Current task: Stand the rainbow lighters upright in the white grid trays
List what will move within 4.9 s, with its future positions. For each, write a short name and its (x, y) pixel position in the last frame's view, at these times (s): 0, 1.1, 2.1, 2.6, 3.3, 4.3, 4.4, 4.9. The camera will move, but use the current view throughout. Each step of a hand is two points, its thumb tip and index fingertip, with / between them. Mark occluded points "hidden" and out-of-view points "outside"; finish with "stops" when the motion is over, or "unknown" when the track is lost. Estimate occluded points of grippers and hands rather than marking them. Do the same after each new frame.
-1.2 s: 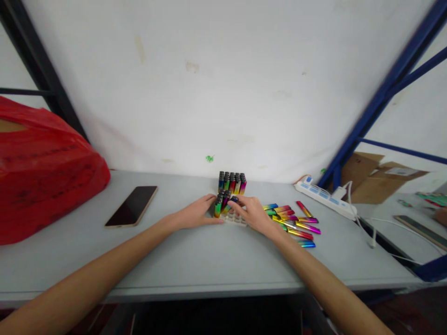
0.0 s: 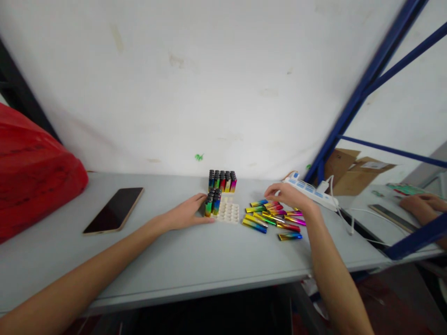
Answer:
red-gold lighter: (274, 204) (269, 180) (233, 195) (223, 203) (215, 209) stops
blue-gold lighter: (259, 203) (259, 203) (259, 203) (259, 203) (259, 203) (239, 191) (239, 192) (241, 195)
right hand: (267, 198)/(265, 200) (268, 173)/(266, 177) (232, 183)/(226, 200) (218, 200)/(227, 209) (251, 188)/(250, 191) (243, 182)/(240, 187) (242, 184)/(240, 187) (231, 191)/(240, 202)

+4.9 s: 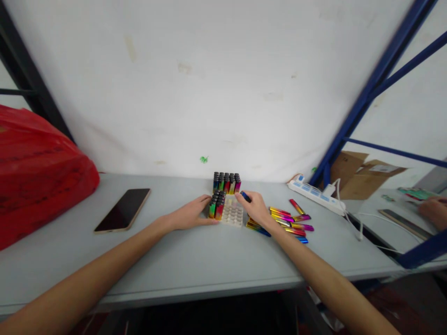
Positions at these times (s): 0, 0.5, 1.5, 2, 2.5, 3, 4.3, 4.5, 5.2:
blue-gold lighter: (246, 197) (244, 197) (231, 199) (230, 199) (229, 200) (229, 200) (229, 200) hidden hidden
green-gold lighter: hidden hidden hidden hidden (255, 211) (255, 191) (237, 201) (233, 201) (229, 202)
right hand: (235, 193)/(245, 204) (234, 193)/(241, 204) (225, 196)/(233, 203) (226, 202)/(230, 203) (259, 215)/(258, 212) (252, 182)/(253, 190) (231, 195)/(238, 205) (227, 201)/(233, 207) (254, 217)/(256, 215)

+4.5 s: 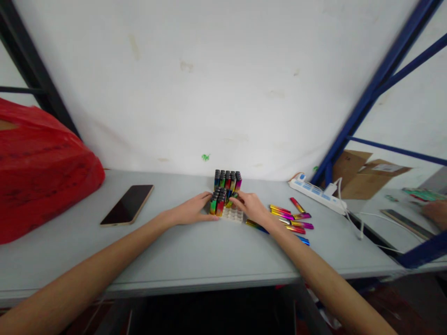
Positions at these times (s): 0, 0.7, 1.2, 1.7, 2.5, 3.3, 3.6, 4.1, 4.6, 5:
green-gold lighter: (269, 220) (269, 220) (263, 204) (255, 185) (248, 194) (232, 199) (230, 199) (228, 203) stops
blue-gold lighter: (258, 227) (258, 227) (258, 227) (258, 227) (258, 227) (258, 227) (258, 227) (258, 227) (258, 219) (255, 211)
right hand: (228, 198)/(234, 204) (254, 214)/(256, 212) (256, 198)/(253, 196) (254, 184)/(256, 181) (239, 191)/(248, 201) (228, 199)/(235, 205) (224, 205)/(233, 211) (248, 225)/(254, 219) (254, 218)/(253, 215) (251, 215)/(254, 217)

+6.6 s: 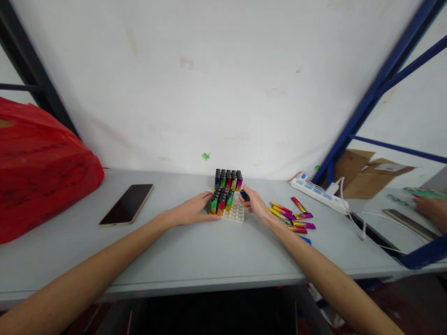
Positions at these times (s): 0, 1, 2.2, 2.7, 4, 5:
blue-gold lighter: (245, 196) (237, 203) (228, 205) (228, 205) (228, 205) hidden
silver-gold lighter: hidden hidden (254, 197) (244, 190) (246, 193) (228, 208)
right hand: (239, 184)/(245, 201) (233, 197)/(240, 203) (251, 199)/(249, 198) (244, 190)/(243, 187) (240, 191)/(248, 202) (224, 212)/(234, 216)

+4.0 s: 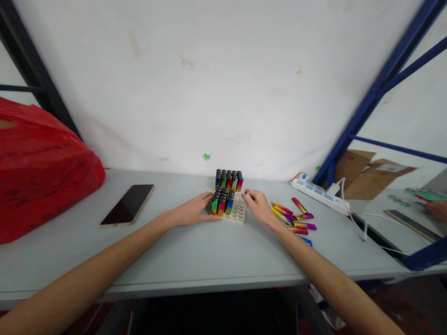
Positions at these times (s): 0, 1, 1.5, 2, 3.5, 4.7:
silver-gold lighter: (247, 194) (229, 208) stops
red-gold lighter: (282, 207) (282, 207) (281, 205) (259, 186) (242, 197) (237, 198)
right hand: (241, 192)/(249, 203) (225, 212)/(235, 217) (279, 206)/(277, 203) (256, 187)/(253, 186) (238, 192)/(242, 201) (294, 199)/(293, 197)

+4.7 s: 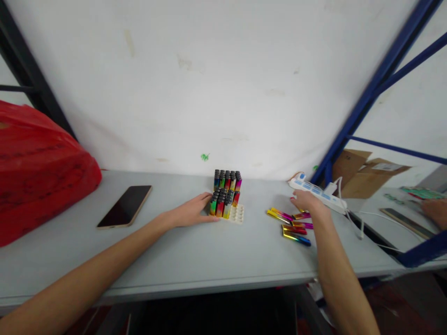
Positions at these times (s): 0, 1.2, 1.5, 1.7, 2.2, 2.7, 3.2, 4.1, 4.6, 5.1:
red-gold lighter: (298, 203) (248, 198) (248, 197) (249, 200) (238, 200) stops
silver-gold lighter: (279, 217) (279, 217) (279, 217) (279, 217) (279, 217) (279, 217) (279, 217) (252, 201) (256, 197) (254, 187)
blue-gold lighter: (297, 239) hidden hidden hidden hidden hidden hidden (267, 224) stops
red-gold lighter: (295, 230) (295, 230) (295, 230) hidden hidden hidden (293, 231) (280, 223) stops
magenta-gold lighter: (284, 215) (284, 215) (284, 215) (284, 215) (284, 215) (284, 215) (283, 214) (255, 206) (259, 203) (259, 203)
right hand: (292, 198)/(291, 197) (242, 191)/(251, 203) (242, 185)/(246, 202) (243, 191)/(245, 204) (237, 196)/(243, 202) (232, 204)/(241, 208) (283, 224)/(278, 209) (254, 208)/(255, 208) (258, 196)/(260, 197) (253, 178)/(251, 183)

